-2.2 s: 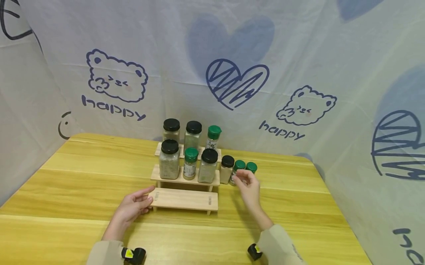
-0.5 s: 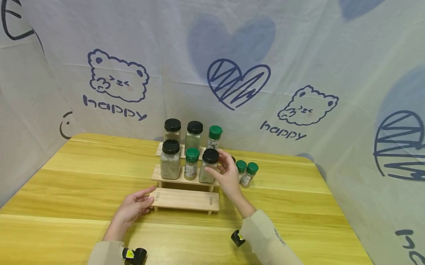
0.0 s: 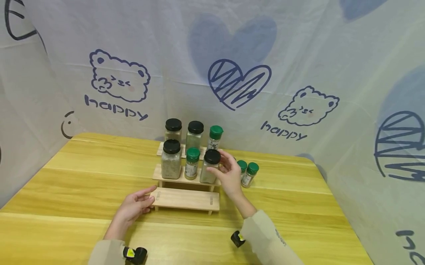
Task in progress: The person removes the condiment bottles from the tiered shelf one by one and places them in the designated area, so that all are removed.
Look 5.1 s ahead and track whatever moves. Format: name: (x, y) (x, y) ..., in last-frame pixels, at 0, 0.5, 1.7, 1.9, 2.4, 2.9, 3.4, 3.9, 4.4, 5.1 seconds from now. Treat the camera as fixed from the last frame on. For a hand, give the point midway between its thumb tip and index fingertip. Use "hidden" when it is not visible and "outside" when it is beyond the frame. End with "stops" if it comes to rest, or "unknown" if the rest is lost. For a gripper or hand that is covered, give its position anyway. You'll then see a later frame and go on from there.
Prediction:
square glass spice jar with black lid: (211, 167) (223, 166) (231, 178) (230, 181) stops
right hand: (212, 157) (225, 156) (233, 168) (229, 171) (228, 175) (228, 175) (228, 174) (230, 173) (232, 171) (226, 169)

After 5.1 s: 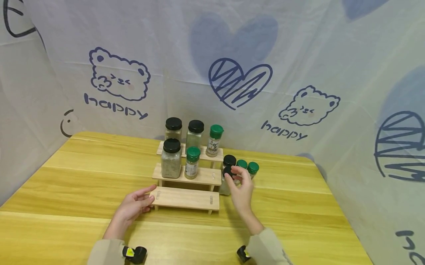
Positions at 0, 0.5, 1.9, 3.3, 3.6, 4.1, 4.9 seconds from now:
small green-capped spice bottle: (192, 163) (192, 163) (197, 167) (224, 184) (232, 184) (241, 186) (240, 184)
right hand: (226, 168) (210, 164) (199, 161) (226, 174) (233, 175) (241, 178) (239, 178)

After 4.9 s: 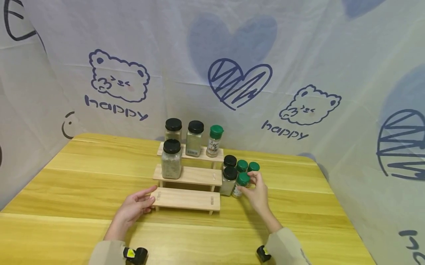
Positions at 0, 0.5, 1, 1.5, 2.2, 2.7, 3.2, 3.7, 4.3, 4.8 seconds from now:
right hand: (240, 178) (240, 176) (241, 175) (243, 175) (234, 178) (224, 177) (213, 173) (202, 173) (189, 161) (177, 155)

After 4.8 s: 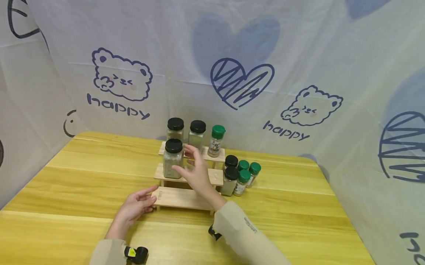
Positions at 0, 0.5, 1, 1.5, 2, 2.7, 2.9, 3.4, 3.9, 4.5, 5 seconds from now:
large glass spice jar with black lid: (173, 158) (173, 158) (174, 159) (178, 162) (189, 165) (205, 174) (211, 177) (223, 184) (236, 189) (253, 193) (256, 191)
right hand: (179, 155) (176, 151) (177, 152) (182, 154) (193, 157) (209, 165) (215, 168) (228, 175) (241, 182) (255, 185) (258, 183)

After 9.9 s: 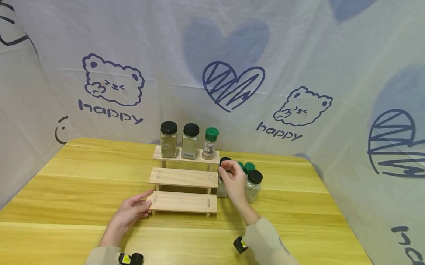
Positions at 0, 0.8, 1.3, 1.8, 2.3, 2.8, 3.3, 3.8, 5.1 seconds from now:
green-capped spice bottle with patterned label: (210, 144) (210, 144) (210, 143) (210, 143) (210, 143) (211, 143) (213, 144) (219, 152) (232, 188)
right hand: (219, 164) (212, 151) (210, 147) (209, 147) (207, 148) (207, 148) (209, 149) (214, 156) (227, 191)

